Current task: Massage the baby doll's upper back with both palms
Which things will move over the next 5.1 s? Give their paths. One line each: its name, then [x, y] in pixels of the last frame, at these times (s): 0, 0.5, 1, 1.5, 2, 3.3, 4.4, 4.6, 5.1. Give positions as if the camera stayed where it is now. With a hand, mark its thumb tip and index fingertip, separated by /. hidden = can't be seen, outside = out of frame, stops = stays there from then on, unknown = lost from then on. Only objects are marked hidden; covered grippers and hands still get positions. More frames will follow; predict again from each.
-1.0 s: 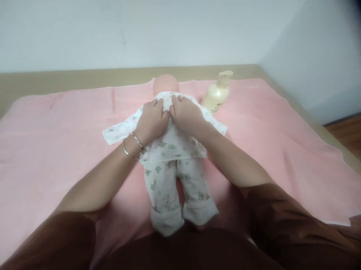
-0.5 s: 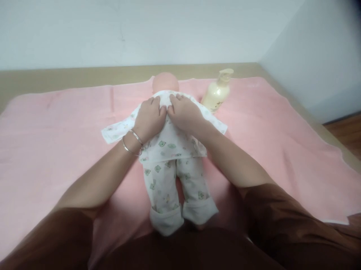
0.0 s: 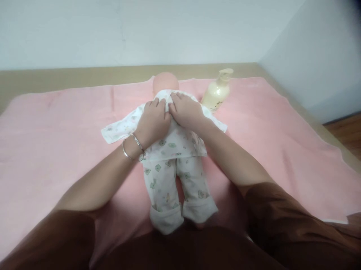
left hand: [165, 112]/[168, 113] [164, 111]/[167, 113] [160, 105]/[163, 109] [164, 111]/[169, 113] [160, 105]/[163, 107] [161, 104]/[160, 113] [160, 106]/[163, 109] [164, 110]/[165, 113] [159, 107]/[161, 112]
right hand: [172, 103]/[172, 95] [171, 103]/[172, 95] [169, 110]/[168, 103] [170, 104]/[170, 95] [166, 111]/[167, 106] [173, 111]/[170, 114] [170, 112]/[167, 110] [171, 105]/[167, 101] [169, 111]/[165, 107]

